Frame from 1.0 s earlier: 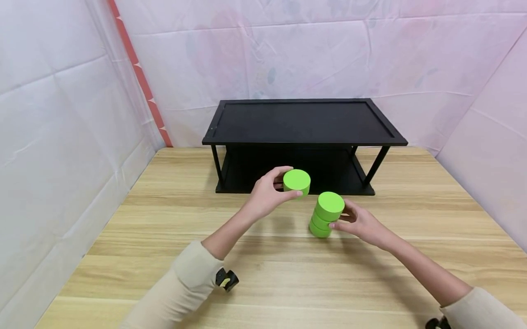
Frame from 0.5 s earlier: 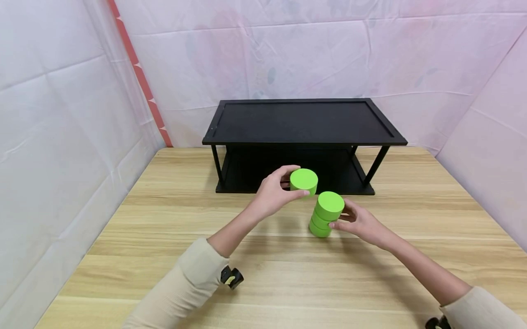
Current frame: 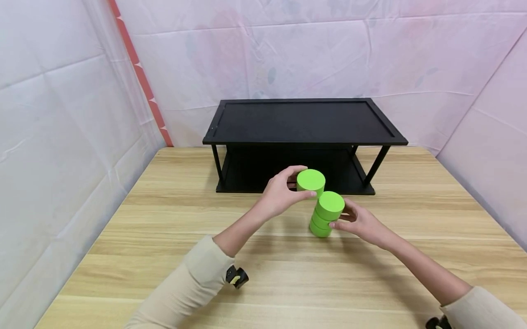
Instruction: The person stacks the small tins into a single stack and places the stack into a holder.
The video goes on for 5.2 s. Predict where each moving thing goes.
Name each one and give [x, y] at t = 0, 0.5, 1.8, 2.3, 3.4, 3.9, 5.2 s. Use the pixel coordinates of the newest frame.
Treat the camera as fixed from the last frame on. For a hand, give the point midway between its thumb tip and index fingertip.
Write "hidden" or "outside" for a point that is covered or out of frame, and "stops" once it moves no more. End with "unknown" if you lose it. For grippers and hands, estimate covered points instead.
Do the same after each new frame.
green round tin: [311, 182] [317, 183] [335, 191] stops
left hand: [318, 182] [323, 182] [342, 190] [344, 192] [333, 201] [323, 224] [326, 227]
right hand: [337, 212] [337, 212] [338, 213] [338, 214] [338, 215] [336, 223] [333, 227]

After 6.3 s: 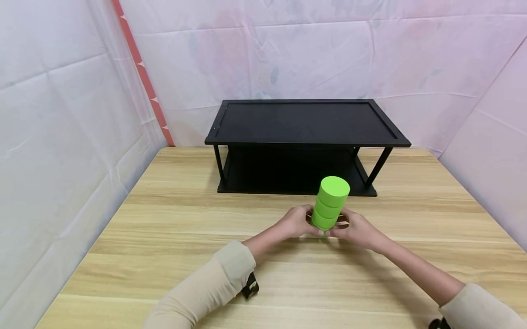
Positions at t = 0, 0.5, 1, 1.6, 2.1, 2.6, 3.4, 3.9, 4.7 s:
green round tin: [334, 190] [332, 188] [331, 184] [326, 181] [323, 175] [322, 172] [317, 164] [319, 162] [319, 153]
stack of three green tins: [326, 213] [324, 211] [322, 209] [318, 206] [316, 202] [314, 199] [309, 194] [310, 192] [311, 184]
left hand: [328, 227] [326, 225] [325, 221] [320, 215] [317, 212] [315, 209] [310, 203] [309, 202] [311, 194]
right hand: [334, 225] [332, 222] [330, 219] [325, 217] [325, 212] [324, 209] [318, 204] [318, 203] [319, 196]

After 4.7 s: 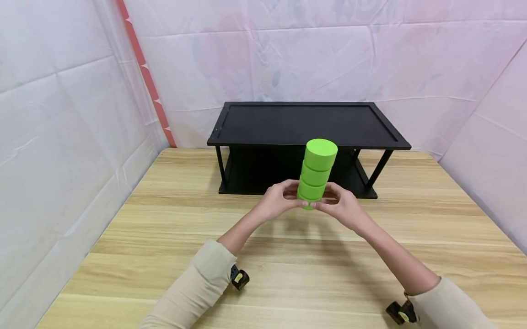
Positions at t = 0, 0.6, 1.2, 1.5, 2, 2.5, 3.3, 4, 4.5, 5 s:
green round tin: [320, 154] [321, 150] [320, 146] [320, 143] [318, 138] [317, 134] [317, 122] [317, 110] [314, 101] hidden
stack of three green tins: [312, 186] [312, 181] [311, 178] [310, 176] [309, 172] [308, 167] [307, 159] [308, 150] [306, 142] hidden
left hand: [312, 195] [312, 190] [310, 187] [310, 184] [309, 181] [308, 177] [307, 168] [307, 159] [305, 151] unknown
right hand: [320, 197] [319, 193] [318, 190] [318, 187] [316, 184] [317, 179] [316, 170] [316, 161] [314, 154] unknown

